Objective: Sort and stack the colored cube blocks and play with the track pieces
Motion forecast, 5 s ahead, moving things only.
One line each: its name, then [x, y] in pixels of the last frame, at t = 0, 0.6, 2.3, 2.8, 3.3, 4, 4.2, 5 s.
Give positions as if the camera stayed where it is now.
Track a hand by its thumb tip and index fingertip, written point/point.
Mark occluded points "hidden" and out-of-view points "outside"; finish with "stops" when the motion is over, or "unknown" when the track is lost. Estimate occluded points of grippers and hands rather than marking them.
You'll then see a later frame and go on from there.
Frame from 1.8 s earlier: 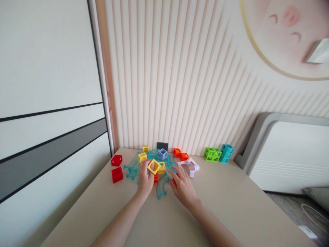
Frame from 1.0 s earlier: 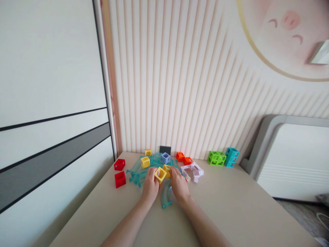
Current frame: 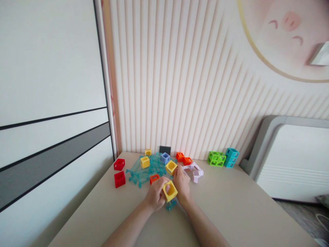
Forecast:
yellow cube block: [170, 191] [164, 180] [163, 171] [168, 173] [168, 174] [166, 172] [166, 173] [161, 180]
yellow cube block: [171, 167] [175, 165] hidden [178, 170] [178, 172] [176, 171] [176, 171] [173, 178]
left hand: [167, 186]/[171, 187] [161, 176]/[164, 175] [161, 176]/[165, 167] [166, 178]/[164, 167] [165, 178]/[164, 167] [164, 177]/[163, 165] [164, 177]/[161, 165] [170, 184]/[162, 172]

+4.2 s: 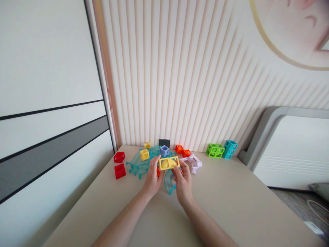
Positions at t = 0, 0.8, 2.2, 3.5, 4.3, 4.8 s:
yellow cube block: [164, 164] [160, 171] [164, 168] [169, 164] [169, 162] [173, 160]
yellow cube block: [174, 163] [171, 169] [176, 169] [179, 167] [179, 169] [182, 166]
yellow cube block: [144, 154] [144, 154] [146, 155] [152, 155] [159, 170] [164, 166]
left hand: [163, 168]/[160, 157] [168, 175]/[161, 163] [147, 156]/[143, 146] [153, 157]/[148, 148] [156, 171]/[158, 164] [162, 173]/[162, 161]
right hand: [176, 166]/[178, 162] [171, 171]/[171, 160] [171, 171]/[178, 156] [175, 168]/[183, 158] [174, 168]/[182, 165] [177, 166]/[183, 164]

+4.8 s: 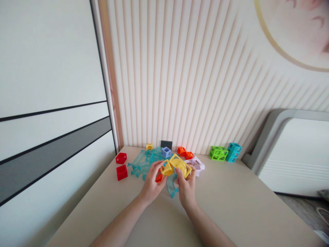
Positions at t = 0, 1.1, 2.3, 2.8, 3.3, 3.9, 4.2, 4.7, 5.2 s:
yellow cube block: [175, 162] [167, 166] [165, 168] [174, 164] [169, 167] [166, 169] [167, 169] [166, 169] [164, 170]
yellow cube block: [185, 169] [178, 167] [176, 166] [185, 164] [181, 165] [178, 166] [178, 166] [177, 166] [176, 167]
yellow cube block: [167, 168] [168, 180] [167, 182] [175, 177] [173, 179] [172, 181] stops
left hand: [165, 175]/[165, 163] [170, 183]/[161, 161] [171, 186]/[158, 162] [146, 147]/[149, 146] stops
right hand: [180, 168]/[186, 166] [172, 172]/[182, 158] [169, 175]/[170, 169] [179, 170]/[179, 163] [174, 173]/[176, 166] [172, 174]/[173, 167] [172, 174]/[173, 167] [171, 175]/[173, 167] [169, 176]/[172, 167]

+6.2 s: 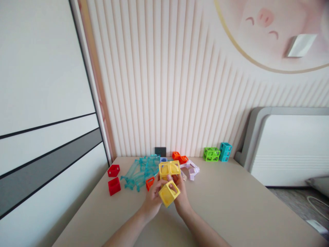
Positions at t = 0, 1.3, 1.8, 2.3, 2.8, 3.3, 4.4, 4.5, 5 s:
yellow cube block: [164, 169] [153, 166] [153, 166] [156, 167] [156, 168] [151, 165] [147, 163] [147, 163] [145, 163]
yellow cube block: [175, 167] [162, 163] [162, 163] [165, 164] [167, 167] [161, 163] [157, 159] [157, 159] [154, 158]
yellow cube block: [164, 180] [154, 177] [154, 177] [157, 179] [156, 180] [153, 176] [151, 175] stops
yellow cube block: [169, 193] [166, 175] [166, 175] [170, 178] [168, 181] [167, 178] [165, 176] [165, 176] [168, 174]
left hand: [170, 192]/[171, 186] [157, 177]/[156, 171] [158, 178]/[157, 171] [159, 180]/[159, 173] [160, 181]/[157, 169] [157, 179]/[152, 168] [156, 178]/[149, 169] stops
right hand: [170, 175]/[169, 168] [171, 176]/[170, 168] [173, 174]/[168, 170] [174, 175]/[172, 168] [171, 176]/[169, 172] [169, 176]/[167, 174] [170, 176]/[166, 171] [169, 176]/[167, 170] [174, 173]/[169, 170]

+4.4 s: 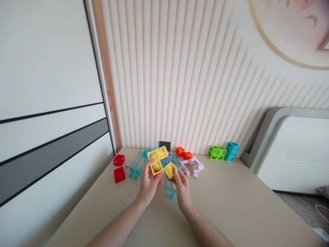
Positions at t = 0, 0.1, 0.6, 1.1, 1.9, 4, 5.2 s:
yellow cube block: [153, 156] [153, 156] [150, 156] [157, 159] [160, 164] [153, 218] [221, 158]
yellow cube block: [162, 152] [163, 152] [159, 151] [167, 158] [170, 166] [177, 230] [231, 158]
yellow cube block: [156, 167] [156, 167] [155, 167] [158, 171] [159, 177] [154, 239] [221, 162]
yellow cube block: [170, 170] [170, 170] [173, 169] [169, 169] [169, 177] outside [228, 163]
left hand: [161, 171]/[154, 161] [161, 171]/[154, 161] [159, 169]/[153, 161] [166, 176]/[156, 160] [164, 172]/[156, 159] unknown
right hand: [175, 170]/[171, 165] [174, 170]/[171, 164] [179, 168]/[174, 165] [171, 171]/[172, 162] [172, 170]/[168, 166] outside/[187, 195] [221, 163]/[232, 154]

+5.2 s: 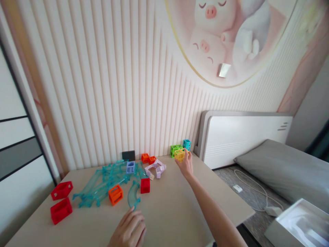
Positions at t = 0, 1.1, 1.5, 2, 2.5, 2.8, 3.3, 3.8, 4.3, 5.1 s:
red cube block: [62, 191] [62, 191] [62, 191] [62, 191] [62, 191] [62, 191] [58, 192] [56, 184] [114, 183] [127, 194]
red cube block: [61, 211] [61, 211] [61, 211] [61, 211] [61, 211] [60, 207] [58, 202] [55, 196] [104, 201] [118, 223]
red cube block: [145, 185] [145, 185] [141, 187] [143, 186] [145, 187] [146, 187] [146, 186] [146, 187] [138, 183] [139, 193]
left hand: [140, 227]/[146, 228] [115, 194]/[116, 186] [114, 198]/[119, 185] [116, 201]/[120, 184] [91, 188]/[92, 183] [80, 192]/[69, 185] [67, 195]/[69, 193] [54, 189]/[61, 183] [101, 188]/[106, 182] [123, 207]/[130, 190]
right hand: [177, 159]/[184, 150] [171, 161]/[175, 154] [140, 192]/[138, 182] [145, 188]/[141, 179] [147, 188]/[142, 183] [147, 186]/[143, 182] [147, 185]/[143, 181] [148, 186]/[144, 182] [143, 181]/[140, 174] [139, 191]/[137, 186]

